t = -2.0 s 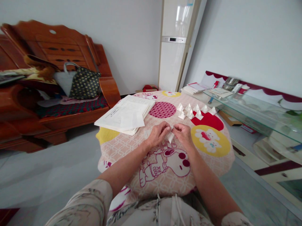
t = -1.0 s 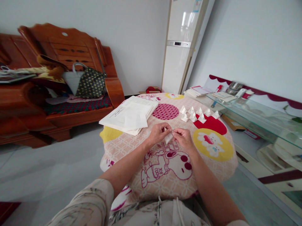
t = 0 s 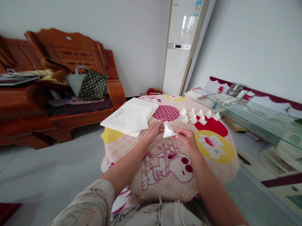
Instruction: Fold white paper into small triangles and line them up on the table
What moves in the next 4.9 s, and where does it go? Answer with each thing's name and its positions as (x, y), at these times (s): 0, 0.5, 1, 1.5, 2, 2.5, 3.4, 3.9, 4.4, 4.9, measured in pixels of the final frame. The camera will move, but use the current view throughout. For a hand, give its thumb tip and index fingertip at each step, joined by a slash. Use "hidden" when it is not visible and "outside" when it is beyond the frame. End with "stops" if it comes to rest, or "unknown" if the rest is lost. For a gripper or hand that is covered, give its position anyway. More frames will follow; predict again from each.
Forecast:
small folded white paper: (168, 131) (172, 131) (171, 133) (173, 134) (173, 135) (173, 138) (172, 138) (172, 139) (172, 139) (170, 133)
left hand: (162, 119)/(165, 120) (167, 129)/(167, 127) (172, 130)/(171, 131) (175, 136)/(173, 132) (170, 135)/(173, 131) (171, 135)/(172, 134) (171, 130)/(172, 132) (174, 134)/(172, 133) (173, 132)/(172, 135) (169, 126)/(166, 130)
right hand: (176, 136)/(175, 135) (178, 137)/(179, 135) (177, 133)/(174, 127) (177, 133)/(176, 133) (175, 133)/(176, 134) (174, 133)/(175, 136) (175, 135)/(175, 136) (174, 137)/(175, 134) (174, 136)/(172, 127) (172, 136)/(174, 125)

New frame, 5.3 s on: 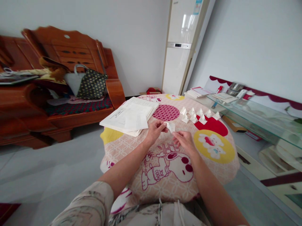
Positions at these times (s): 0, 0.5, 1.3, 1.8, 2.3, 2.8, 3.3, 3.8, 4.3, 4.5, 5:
small folded white paper: (171, 127) (172, 128) (173, 128) (172, 128) (174, 133) (173, 136) (173, 138) (171, 136) (170, 134) (170, 134) (171, 139)
left hand: (168, 123)/(165, 126) (171, 128)/(167, 130) (169, 130)/(168, 130) (169, 129)/(167, 131) (173, 134)/(167, 135) (173, 132)/(174, 131) (173, 131)/(174, 133) (170, 130)/(168, 134) (168, 128)/(165, 131) (169, 128)/(166, 132) (170, 132)/(168, 135)
right hand: (172, 132)/(173, 138) (171, 136)/(173, 139) (172, 135)/(174, 140) (174, 135)/(175, 137) (177, 132)/(176, 132) (177, 133)/(177, 135) (175, 133)/(177, 136) (176, 131)/(180, 139) (175, 133)/(174, 136) stops

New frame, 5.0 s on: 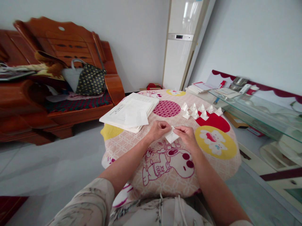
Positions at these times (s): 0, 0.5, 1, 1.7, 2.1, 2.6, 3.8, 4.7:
small folded white paper: (172, 135) (177, 132) (178, 135) (178, 133) (178, 132) (177, 135) (178, 132) (174, 135)
left hand: (171, 128)/(168, 132) (170, 129)/(171, 128) (172, 135)/(170, 133) (176, 132)/(172, 134) (176, 129)/(171, 132) (177, 130)/(171, 135) (181, 137)/(174, 141) (176, 127)/(169, 134)
right hand: (174, 131)/(173, 132) (180, 128)/(180, 129) (180, 130)/(180, 130) (180, 127)/(180, 129) (182, 127)/(182, 129) (179, 128)/(179, 130) (182, 127)/(182, 129) (176, 129)/(176, 133)

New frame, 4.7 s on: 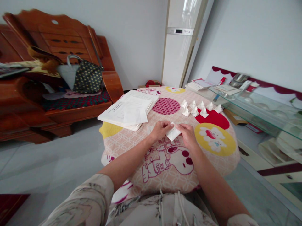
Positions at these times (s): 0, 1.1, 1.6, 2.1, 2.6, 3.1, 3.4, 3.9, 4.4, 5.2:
left hand: (175, 125)/(168, 131) (172, 122)/(167, 130) (175, 133)/(171, 134) (172, 125)/(168, 129) (171, 126)/(169, 126) (175, 129)/(177, 125) (171, 130)/(173, 131) (169, 137)/(171, 136) (168, 137)/(168, 140) (167, 132)/(165, 135)
right hand: (175, 126)/(175, 130) (172, 130)/(173, 136) (175, 128)/(176, 131) (174, 132)/(176, 137) (174, 131)/(175, 136) (173, 137)/(175, 140) (174, 138)/(175, 140) (175, 138)/(174, 140) (175, 138)/(175, 142) (175, 134)/(179, 137)

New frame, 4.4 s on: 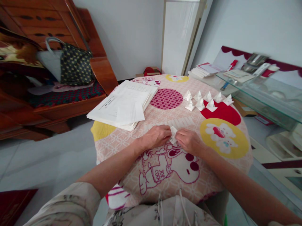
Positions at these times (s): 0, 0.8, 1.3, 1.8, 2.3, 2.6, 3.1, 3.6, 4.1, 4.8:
left hand: (170, 137)/(169, 140) (168, 131)/(166, 133) (168, 131)/(165, 133) (167, 131)/(166, 132) (172, 137)/(174, 138) (172, 139)/(176, 136) (172, 139)/(179, 135) (171, 139)/(173, 139) (171, 142)/(174, 139) (171, 142)/(174, 139)
right hand: (177, 138)/(177, 142) (178, 132)/(182, 136) (177, 133)/(182, 136) (177, 132)/(181, 136) (181, 134)/(184, 137) (184, 134)/(185, 136) (185, 136)/(183, 137) (181, 136)/(183, 136) (174, 130)/(176, 132) (173, 130)/(175, 132)

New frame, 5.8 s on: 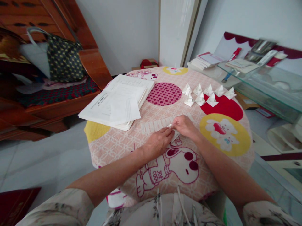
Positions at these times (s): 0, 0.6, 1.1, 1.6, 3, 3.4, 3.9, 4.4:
left hand: (168, 139)/(175, 134) (168, 138)/(175, 131) (168, 138)/(174, 131) (167, 136)/(174, 131) (159, 125)/(166, 121) (171, 125)/(169, 126) (172, 129)/(171, 130) (173, 131)/(172, 132)
right hand: (172, 126)/(174, 129) (178, 131)/(178, 131) (184, 132)/(185, 132) (174, 130)/(175, 131) (173, 131)/(175, 131) (174, 129)/(178, 127) (174, 128)/(175, 131) (174, 130)/(175, 132)

